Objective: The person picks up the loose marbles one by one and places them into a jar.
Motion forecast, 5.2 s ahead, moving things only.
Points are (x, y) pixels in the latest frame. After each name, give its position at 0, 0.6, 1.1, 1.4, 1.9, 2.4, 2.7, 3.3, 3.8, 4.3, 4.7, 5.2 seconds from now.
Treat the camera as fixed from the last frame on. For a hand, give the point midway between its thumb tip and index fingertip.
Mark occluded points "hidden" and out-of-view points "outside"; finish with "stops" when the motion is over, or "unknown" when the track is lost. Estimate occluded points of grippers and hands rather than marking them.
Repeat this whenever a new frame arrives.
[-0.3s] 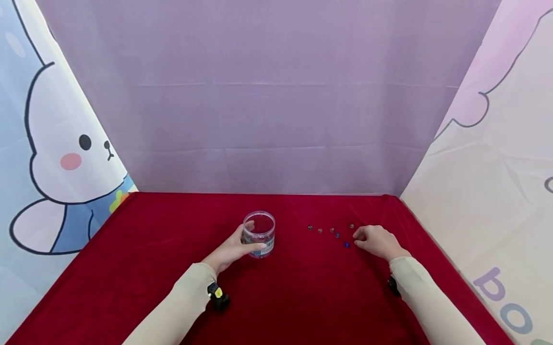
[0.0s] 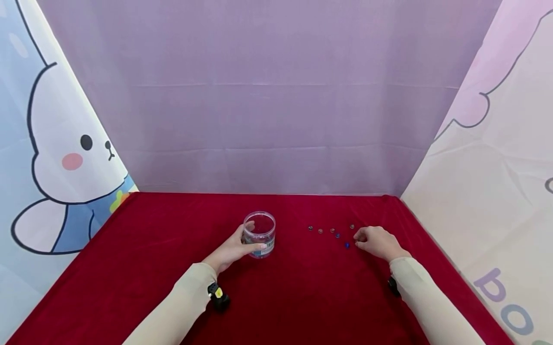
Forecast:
dark red marble: (359, 239) (359, 238) (357, 237) (355, 235) (348, 232) (337, 226) (331, 225) (320, 222) (310, 220) (299, 218) (288, 217) (276, 216)
right hand: (354, 244) (354, 242) (353, 239) (351, 236) (345, 234) (334, 230) (328, 228) (318, 227) (307, 224) (295, 221) (284, 220) (272, 220)

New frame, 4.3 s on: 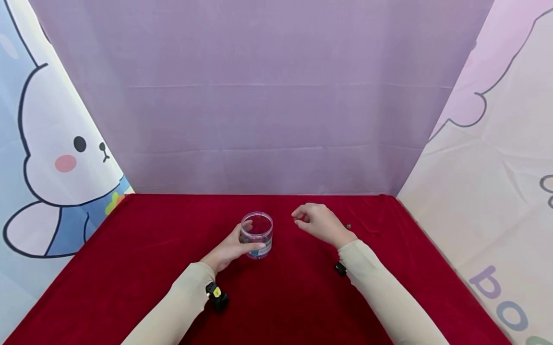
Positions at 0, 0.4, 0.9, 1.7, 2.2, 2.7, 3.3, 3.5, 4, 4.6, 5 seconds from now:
dark red marble: (296, 218) (284, 217) (273, 217) (265, 222) hidden hidden hidden hidden hidden hidden hidden
right hand: (292, 222) (281, 221) (269, 220) (262, 225) (266, 226) (275, 226) (290, 225) (296, 226) (311, 228) (324, 232) (333, 237)

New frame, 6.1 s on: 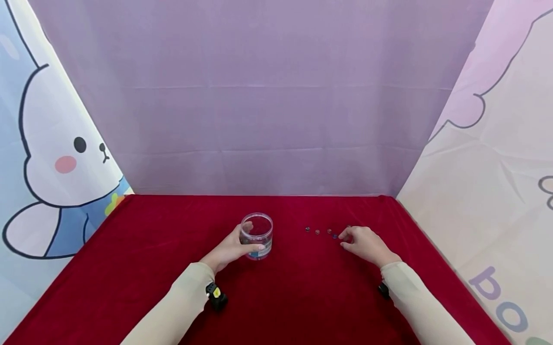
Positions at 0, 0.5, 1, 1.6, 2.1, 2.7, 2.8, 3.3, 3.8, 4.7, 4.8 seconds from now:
bright blue marble: (344, 246) (344, 246) (344, 245) (344, 243) (338, 238) (328, 233) (326, 232) (316, 227) (303, 223) (282, 221) (280, 222)
right hand: (340, 244) (342, 248) (342, 247) (342, 245) (336, 240) (327, 234) (324, 233) (313, 231) (300, 227) (278, 225) (275, 225)

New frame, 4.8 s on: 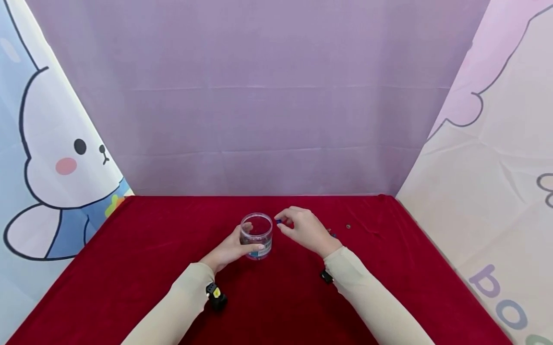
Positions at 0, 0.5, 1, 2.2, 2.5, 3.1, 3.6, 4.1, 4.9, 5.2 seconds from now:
bright blue marble: (279, 221) (271, 221) (264, 221) hidden hidden hidden hidden hidden hidden hidden
right hand: (275, 225) (267, 224) (261, 225) (273, 225) (281, 225) (302, 227) (311, 229) (314, 230) stops

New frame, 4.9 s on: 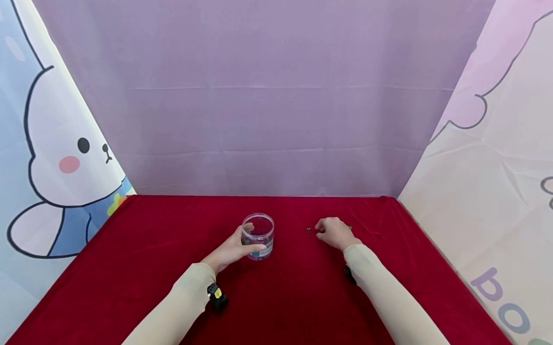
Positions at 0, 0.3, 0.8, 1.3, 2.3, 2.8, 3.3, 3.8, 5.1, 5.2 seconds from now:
brownish marble: (319, 231) (319, 231) (319, 232) (320, 230) (315, 225) (305, 221) (294, 217) (282, 218) (264, 222) hidden
right hand: (315, 235) (315, 234) (316, 234) (317, 233) (311, 227) (301, 224) (291, 221) (278, 221) (262, 225) (263, 225)

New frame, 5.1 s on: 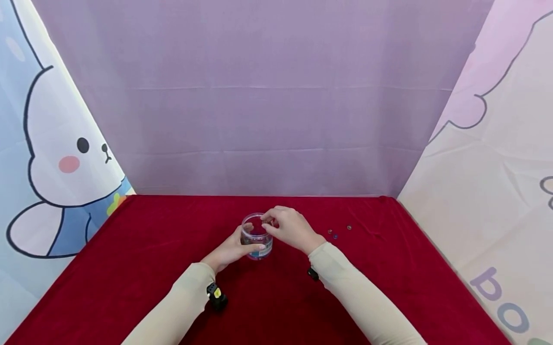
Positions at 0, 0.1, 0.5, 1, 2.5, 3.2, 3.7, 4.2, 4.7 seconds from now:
right hand: (261, 225) (262, 224) (264, 224) (270, 224) (307, 229) (325, 229) (331, 237) stops

